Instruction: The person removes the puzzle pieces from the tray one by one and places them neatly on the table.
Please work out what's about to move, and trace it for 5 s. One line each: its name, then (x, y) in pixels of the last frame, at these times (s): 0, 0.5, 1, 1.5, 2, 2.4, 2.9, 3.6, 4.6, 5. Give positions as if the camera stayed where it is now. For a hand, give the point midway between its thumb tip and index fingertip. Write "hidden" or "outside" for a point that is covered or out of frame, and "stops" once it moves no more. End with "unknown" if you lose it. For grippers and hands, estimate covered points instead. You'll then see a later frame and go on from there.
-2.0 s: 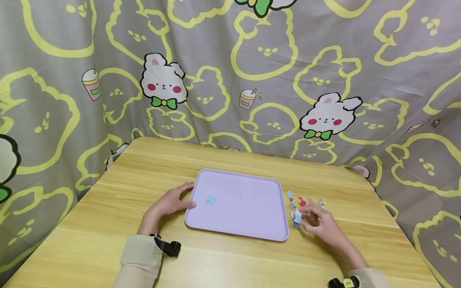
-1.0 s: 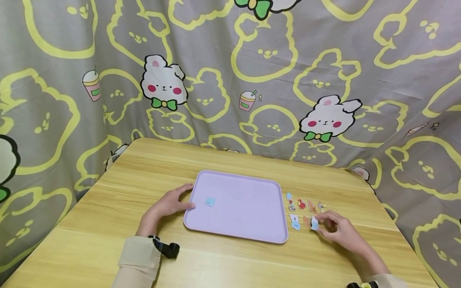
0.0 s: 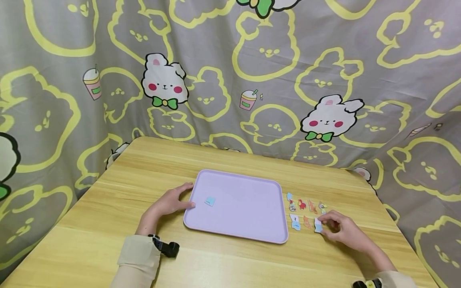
right hand: (321, 228) (321, 229) (316, 227) (301, 223) (283, 218) (266, 216) (245, 213) (223, 209) (209, 204) (209, 205)

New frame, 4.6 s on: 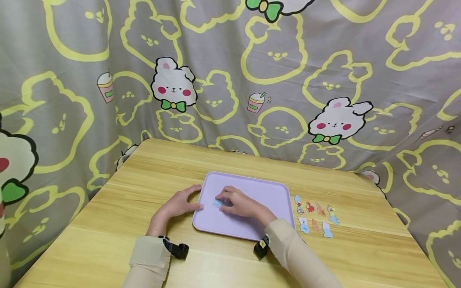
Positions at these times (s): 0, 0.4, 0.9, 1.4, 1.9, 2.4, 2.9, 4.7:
light blue puzzle piece: (217, 203) (217, 204) (217, 206) (216, 206) (218, 206) (224, 207) (231, 209) (265, 215)
right hand: (217, 205) (217, 206) (218, 208) (218, 210) (220, 210) (226, 211) (233, 213) (268, 220)

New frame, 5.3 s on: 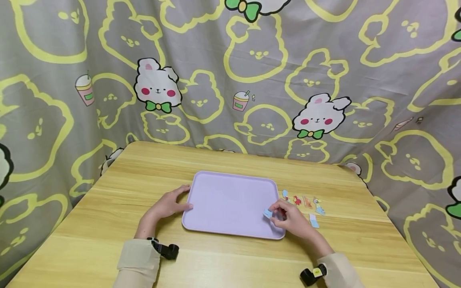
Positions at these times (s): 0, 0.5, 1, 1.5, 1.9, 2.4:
light blue puzzle piece: (268, 214) (280, 215) (293, 217) (303, 220) (311, 220) (320, 222)
right hand: (271, 218) (284, 220) (296, 223) (307, 224) (315, 225) (325, 226)

